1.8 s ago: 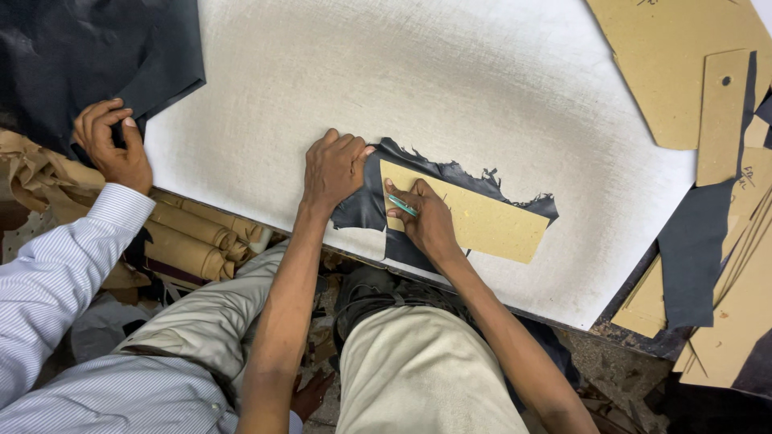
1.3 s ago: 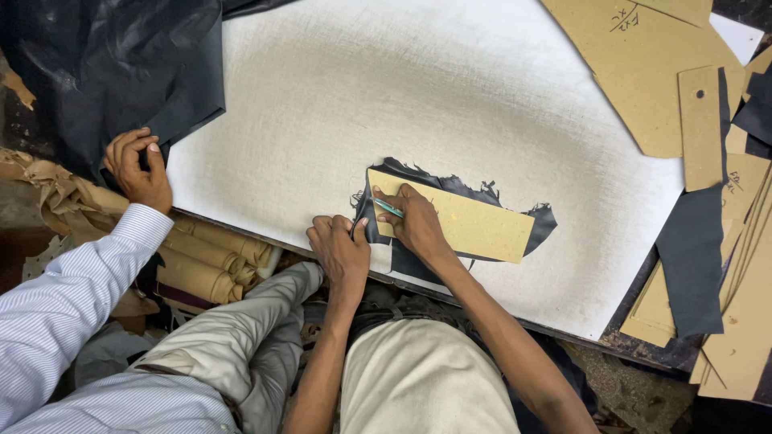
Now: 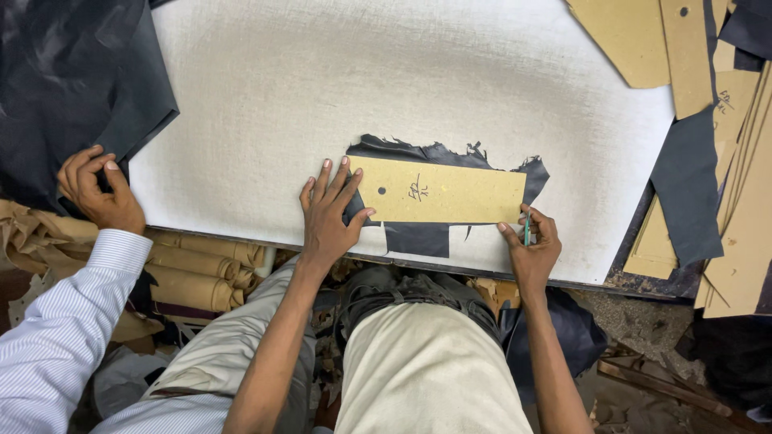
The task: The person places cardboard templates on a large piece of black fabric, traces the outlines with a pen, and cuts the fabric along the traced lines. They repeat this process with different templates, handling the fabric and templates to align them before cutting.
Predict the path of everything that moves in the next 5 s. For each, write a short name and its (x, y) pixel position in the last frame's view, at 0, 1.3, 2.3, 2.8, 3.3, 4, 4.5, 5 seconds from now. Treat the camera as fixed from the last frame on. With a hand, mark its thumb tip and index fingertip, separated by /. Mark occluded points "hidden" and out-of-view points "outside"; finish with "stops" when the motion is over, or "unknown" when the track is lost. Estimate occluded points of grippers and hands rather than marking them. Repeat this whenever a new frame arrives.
tapered cardboard template: (434, 193) (429, 199) (439, 223) (437, 220) (443, 216) (444, 215) (442, 216) (447, 221)
small ragged black leather piece: (428, 160) (434, 165) (441, 183) (438, 180) (442, 175) (443, 177) (439, 174) (451, 186)
teal cutting knife: (527, 229) (540, 216) (521, 192) (514, 179) (520, 171) (527, 181) (526, 166) (589, 239)
left hand: (373, 211)/(360, 173) (513, 218)/(526, 192) (505, 253)/(532, 229) (506, 253)/(530, 228) (512, 251)/(542, 222) (526, 252)/(541, 219) (528, 247)/(544, 215) (508, 234)/(545, 206)
right hand: (501, 225)/(521, 208) (519, 226)/(530, 233) (510, 205)/(521, 199) (514, 190)/(522, 182) (506, 184)/(519, 185) (522, 193)/(529, 182) (525, 180)/(526, 178) (571, 231)/(561, 232)

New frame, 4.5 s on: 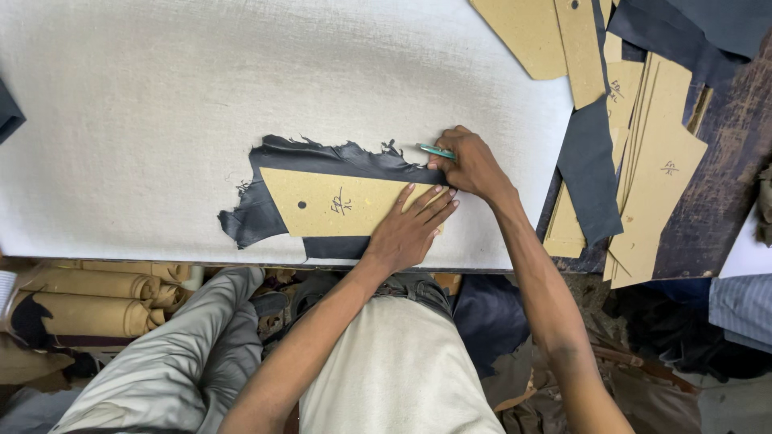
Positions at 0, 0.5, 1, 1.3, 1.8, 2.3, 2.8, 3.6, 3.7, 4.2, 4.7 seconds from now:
small ragged black leather piece: (340, 163) (354, 175) (349, 167) (353, 165) stops
teal cutting knife: (435, 151) (498, 222) (449, 234) (438, 225) (390, 220) (393, 217) (388, 214) (450, 242) (450, 241) (449, 234) (449, 231)
left hand: (439, 234)/(454, 202) (417, 223)/(450, 193) (243, 180)/(240, 165) (269, 166)/(252, 168) (254, 158)/(245, 172) (253, 163)/(238, 170) (267, 190)/(250, 157) (276, 207)/(260, 177) stops
right hand: (435, 166)/(435, 163) (481, 216)/(473, 217) (425, 238)/(442, 215) (411, 234)/(432, 206) (367, 226)/(381, 194) (366, 238)/(379, 191) (369, 226)/(385, 187) (432, 240)/(439, 232) (431, 240)/(438, 232) (433, 231)/(438, 225) (431, 230)/(439, 220)

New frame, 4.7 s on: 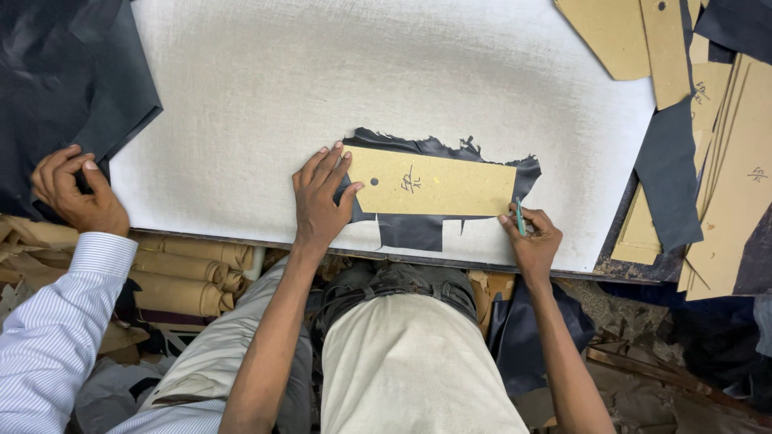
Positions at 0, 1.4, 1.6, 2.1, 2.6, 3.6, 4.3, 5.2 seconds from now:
tapered cardboard template: (429, 184) (420, 178) (433, 190) (450, 195) (450, 207) (437, 172) (435, 172) (444, 184)
teal cutting knife: (520, 218) (429, 150) (548, 187) (532, 199) (544, 213) hidden hidden (633, 193)
left hand: (360, 186)/(348, 158) (425, 229)/(416, 190) (426, 234)/(420, 193) (503, 218)/(523, 180) (498, 229)/(513, 193) (108, 158)/(115, 156) (370, 167)/(367, 166) (411, 212)/(400, 143)
right hand: (501, 217)/(509, 208) (442, 178)/(425, 147) (557, 198)/(546, 175) (531, 196)/(535, 187) (548, 223)/(548, 221) (355, 168)/(355, 153) (411, 225)/(389, 194) (625, 203)/(624, 194)

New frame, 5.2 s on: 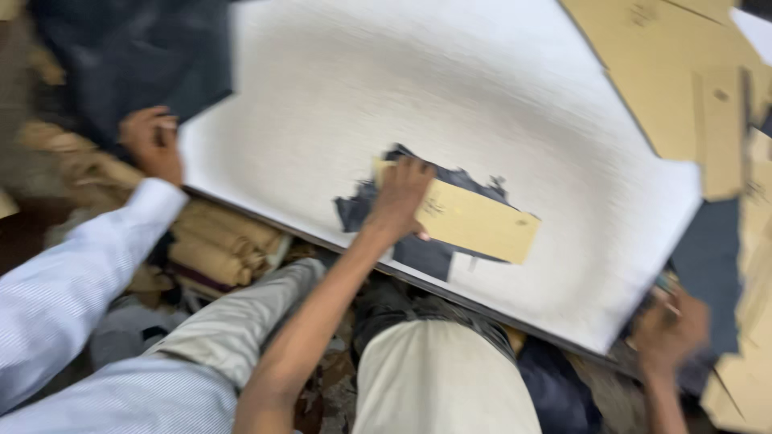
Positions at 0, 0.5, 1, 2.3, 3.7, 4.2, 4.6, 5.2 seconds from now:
tapered cardboard template: (456, 215) (294, 69) outside stops
small ragged black leather piece: (454, 180) (454, 180) (454, 180) (455, 223) hidden hidden hidden hidden
teal cutting knife: (662, 291) hidden hidden (578, 278) (728, 275) hidden hidden hidden
cut dark leather panel: (709, 271) hidden hidden (474, 226) hidden hidden hidden hidden
large ragged black leather piece: (139, 60) (139, 60) (139, 60) (139, 60) (139, 60) (139, 60) outside (131, 62)
left hand: (423, 236)/(431, 169) (234, 130)/(230, 124) (177, 87)/(161, 59) (397, 166)/(396, 148) (317, 290)/(316, 285) (233, 112)/(223, 90) (204, 36)/(167, 15) (298, 152)/(293, 124)

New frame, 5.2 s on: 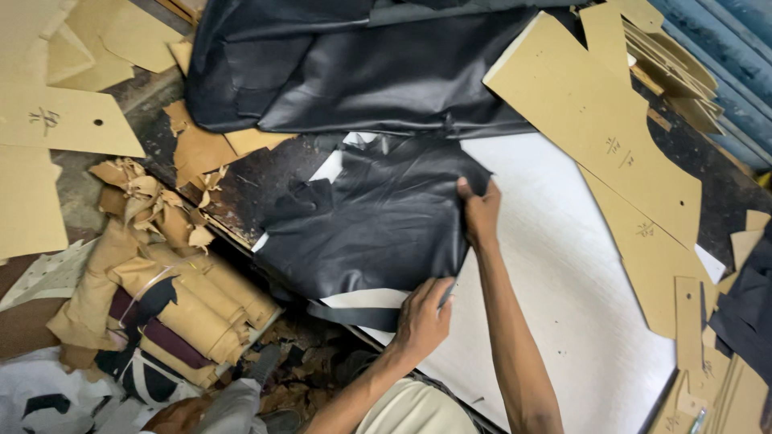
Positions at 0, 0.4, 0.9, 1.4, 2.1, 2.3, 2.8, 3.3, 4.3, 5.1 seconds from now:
large ragged black leather piece: (374, 223) (485, 287) (535, 308) (518, 314) (522, 313) (529, 318) (526, 319) (530, 314) stops
long rectangular cardboard template: hidden hidden hidden hidden hidden hidden hidden outside outside (705, 401)
cardboard template marked 2XL: (683, 430) (683, 430) (683, 430) (683, 430) (683, 430) (683, 430) (683, 430) (683, 430) outside outside
left hand: (454, 300)/(453, 279) (461, 340)/(472, 320) (431, 298)/(420, 297) (416, 291)/(402, 303) (410, 282)/(392, 292) (414, 280)/(407, 281) (471, 322)/(479, 296) (462, 327)/(456, 293) outside outside/(610, 424)
right hand: (461, 182)/(466, 175) (601, 300)/(633, 298) (571, 402)/(568, 411) (551, 355)/(568, 343) (519, 327)/(553, 326) (419, 284)/(454, 278) (567, 391)/(594, 385) outside outside outside

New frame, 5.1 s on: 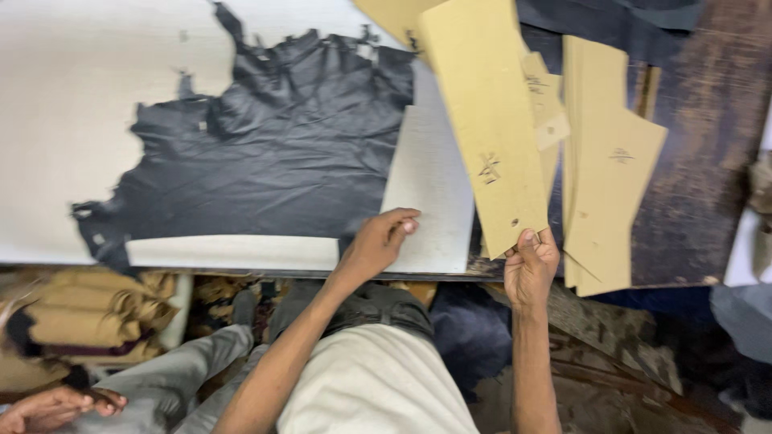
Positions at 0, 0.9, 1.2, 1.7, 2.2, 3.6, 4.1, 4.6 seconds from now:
large ragged black leather piece: (271, 157) (271, 157) (271, 157) (271, 157) (275, 128) (251, 120) (248, 126) (248, 126)
long rectangular cardboard template: (489, 127) (202, 187) (205, 196) (198, 194) (171, 192) (149, 173) (162, 183) (184, 189)
left hand: (400, 224)/(405, 210) (110, 234)/(104, 219) (109, 234)/(106, 224) (100, 231)/(104, 222) (81, 169)/(69, 167) (68, 150)/(63, 158) (81, 188)/(70, 166) (107, 210)/(94, 174)
right hand: (525, 227)/(526, 210) (317, 234)/(325, 214) (320, 237)/(331, 219) (320, 238)/(327, 223) (204, 219)/(200, 194) (113, 210)/(98, 168) (122, 212)/(106, 174) (316, 228)/(320, 213)

